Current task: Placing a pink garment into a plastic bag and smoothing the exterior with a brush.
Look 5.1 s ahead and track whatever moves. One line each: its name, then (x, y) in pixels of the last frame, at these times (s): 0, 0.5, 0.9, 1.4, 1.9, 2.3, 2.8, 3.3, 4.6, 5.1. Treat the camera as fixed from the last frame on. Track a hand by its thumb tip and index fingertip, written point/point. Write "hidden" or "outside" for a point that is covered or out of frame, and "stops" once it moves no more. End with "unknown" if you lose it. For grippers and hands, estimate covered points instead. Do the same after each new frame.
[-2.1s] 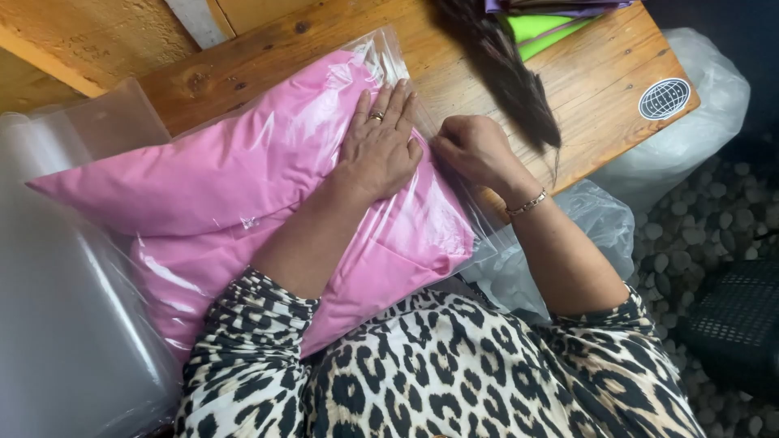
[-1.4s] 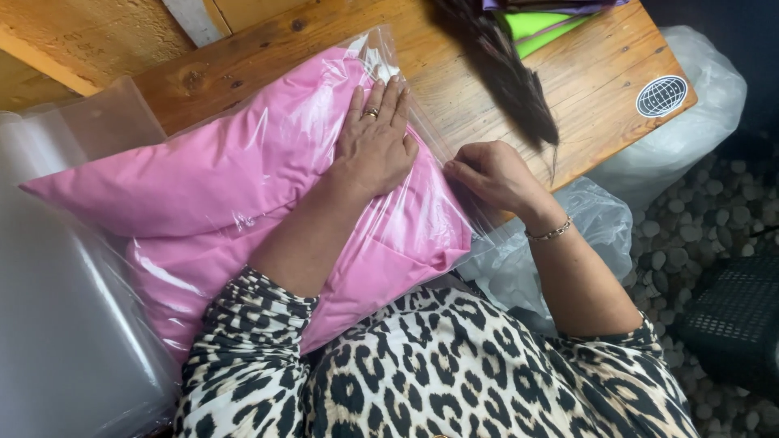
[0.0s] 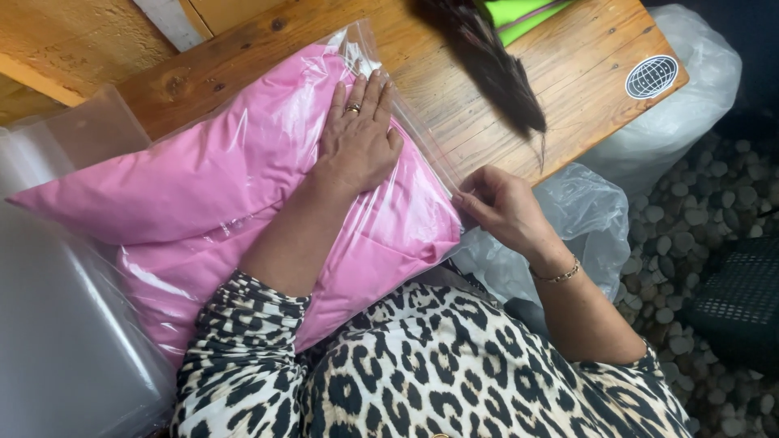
pink garment in clear zip bag: (274, 214) (274, 211) (282, 203) (281, 206) (285, 208) (286, 207) (286, 209) (292, 209) (289, 202) (310, 207)
left hand: (396, 126)/(389, 81) (395, 124)/(388, 80) (400, 128)/(424, 128) (449, 175)/(449, 172) (451, 178)/(450, 175) (454, 184)/(454, 180) (451, 182)/(455, 182) (460, 193)/(458, 190) (443, 174)/(434, 179) (415, 152)/(418, 150)
right hand: (454, 197)/(461, 199) (467, 213)/(472, 193) (471, 209)/(479, 178) (485, 210)/(491, 185) (489, 215)/(494, 206) (465, 193)/(475, 198) (460, 195)/(466, 194) (500, 237)/(521, 248) (472, 207)/(502, 224) (500, 244)/(530, 262)

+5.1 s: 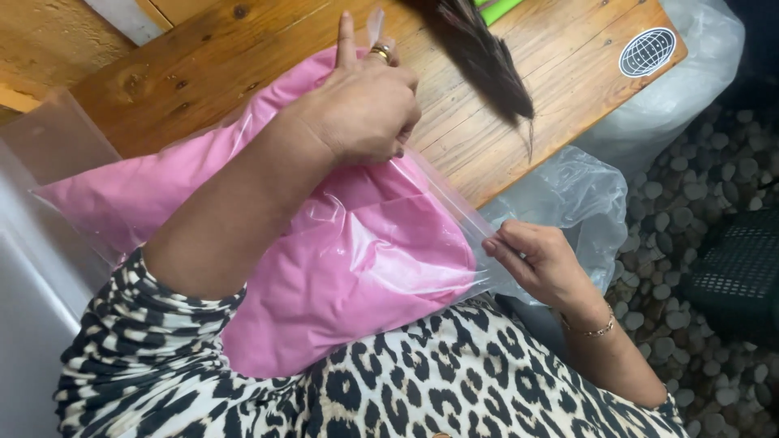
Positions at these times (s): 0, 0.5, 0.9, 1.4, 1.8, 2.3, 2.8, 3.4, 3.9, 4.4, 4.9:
pink garment in clear zip bag: (286, 213) (280, 219) (276, 221) (280, 220) (290, 216) (289, 223) (270, 235) (273, 236) (268, 250) (272, 253) (282, 235)
dark feather brush: (483, 54) (483, 54) (483, 54) (483, 54) (483, 54) (483, 54) (483, 54) (233, 174) (383, 89) (298, 130) (293, 164)
left hand: (394, 150)/(399, 147) (365, 62)/(407, 8) (409, 157)/(383, 97) (414, 166)/(387, 96) (411, 161)/(385, 97) (396, 147)/(365, 97) (331, 224)/(284, 160) (285, 289)/(218, 255) (273, 320)/(175, 274) (271, 338)/(171, 270) (325, 290)/(221, 251)
right hand: (486, 243)/(518, 261) (483, 232)/(498, 256) (442, 147)/(451, 123) (385, 81)/(391, 91) (363, 13)/(371, 25) (367, 18)/(390, 32) (438, 5)/outside (332, 232)/(298, 213) (407, 115)/(414, 107) (350, 151)/(351, 144) (375, 183)/(359, 152)

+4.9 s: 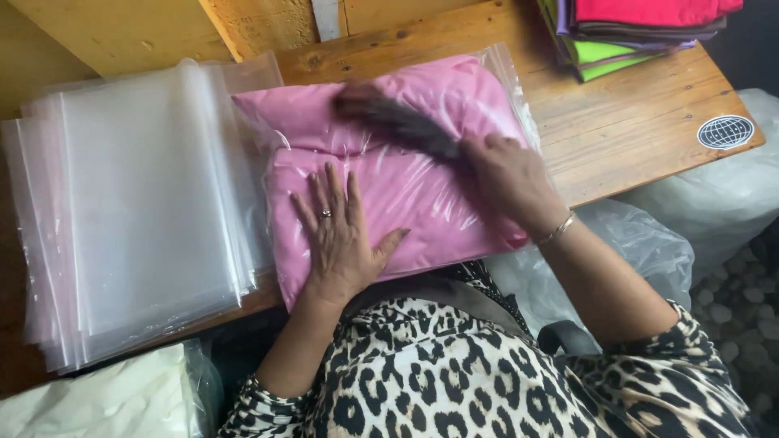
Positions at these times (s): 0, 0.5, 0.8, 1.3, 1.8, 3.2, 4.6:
pink garment in clear zip bag: (396, 173) (395, 176) (401, 166) (388, 148) (387, 138) (398, 143) (450, 159)
dark feather brush: (416, 131) (496, 89) (638, 113) (571, 100) (455, 111) (529, 65) (411, 118)
left hand: (410, 232)/(348, 170) (455, 250)/(419, 184) (427, 211)/(455, 199) (319, 195)/(326, 134) (390, 220)/(362, 162) (399, 227)/(381, 191) (376, 146)/(361, 150)
right hand: (469, 172)/(463, 145) (532, 159)/(543, 149) (627, 139)/(623, 142) (573, 170)/(587, 155) (501, 189)/(514, 173) (548, 121)/(556, 125) (463, 194)/(458, 154)

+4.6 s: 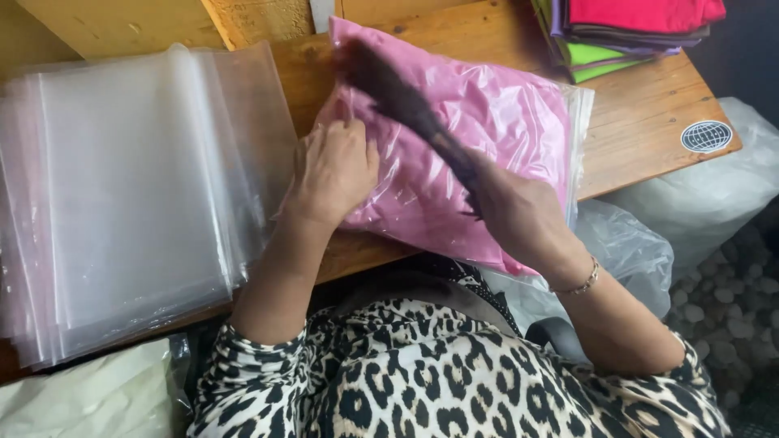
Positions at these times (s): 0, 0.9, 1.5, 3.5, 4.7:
pink garment in clear zip bag: (450, 158) (433, 174) (441, 164) (446, 149) (439, 151)
dark feather brush: (414, 116) (500, 113) (489, 110) (383, 134) (526, 99)
left hand: (375, 144)/(359, 147) (359, 132)/(353, 124) (446, 154)/(429, 115) (368, 92)/(342, 55) (380, 102)/(357, 69)
right hand: (465, 195)/(461, 154) (540, 184)/(539, 159) (510, 190)/(511, 158) (420, 208)/(410, 171) (542, 196)/(541, 163)

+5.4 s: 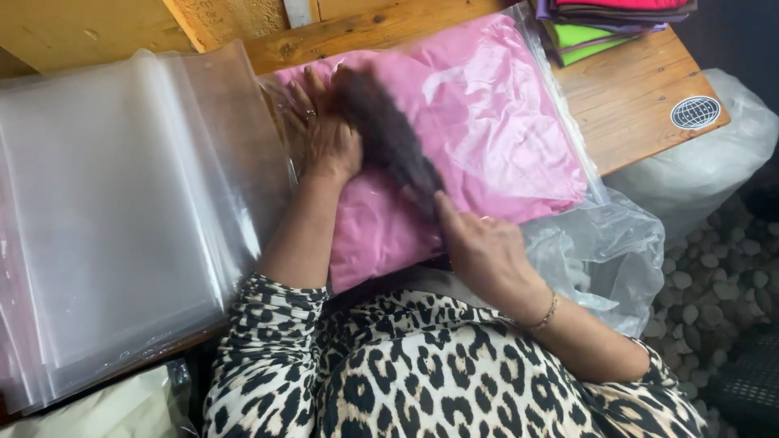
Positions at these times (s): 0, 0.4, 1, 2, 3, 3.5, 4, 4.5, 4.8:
pink garment in clear zip bag: (432, 144) (425, 148) (431, 148) (433, 143) (397, 19) (384, 97) (411, 127) (412, 120) (417, 113)
dark feather brush: (396, 146) (553, 90) (566, 107) (460, 182) (522, 133) (542, 232) (520, 83) (541, 70) (386, 167)
left hand: (356, 110)/(339, 69) (362, 99)/(340, 66) (360, 119)/(342, 76) (400, 55)/(362, 41) (573, 13)/(529, 58) (420, 141)/(405, 113) (440, 166)/(411, 108) (415, 153)/(360, 101) (416, 173)/(354, 96)
right hand: (475, 219)/(454, 185) (568, 160)/(569, 158) (567, 178)/(573, 159) (513, 258)/(515, 220) (570, 207)/(565, 178) (622, 292)/(608, 262) (554, 189)/(558, 154) (555, 133)/(554, 123) (444, 214)/(432, 178)

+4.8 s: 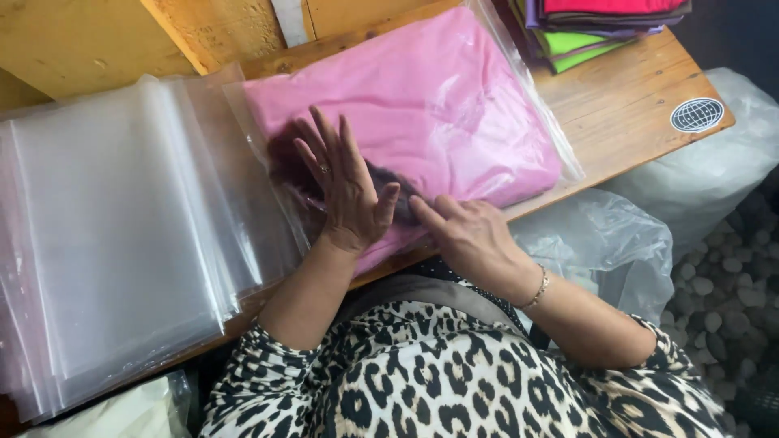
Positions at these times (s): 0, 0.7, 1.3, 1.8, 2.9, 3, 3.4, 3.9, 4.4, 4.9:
dark feather brush: (380, 183) (385, 133) (396, 155) (399, 208) (446, 125) (385, 188) (499, 105) (442, 133) (390, 195) (462, 119)
left hand: (405, 190)/(343, 117) (405, 196)/(352, 119) (398, 192)/(346, 117) (399, 184)/(349, 117) (399, 180)/(351, 117) (396, 182)/(348, 117) (392, 181)/(344, 118) (392, 174)/(350, 119) (400, 176)/(355, 121) (404, 175)/(360, 124)
right hand: (439, 227)/(425, 193) (440, 183)/(440, 167) (465, 200)/(445, 174) (440, 243)/(419, 214) (488, 216)/(477, 187) (442, 256)/(426, 225) (519, 183)/(515, 160) (490, 213)/(481, 182) (445, 259)/(430, 228) (488, 207)/(485, 179)

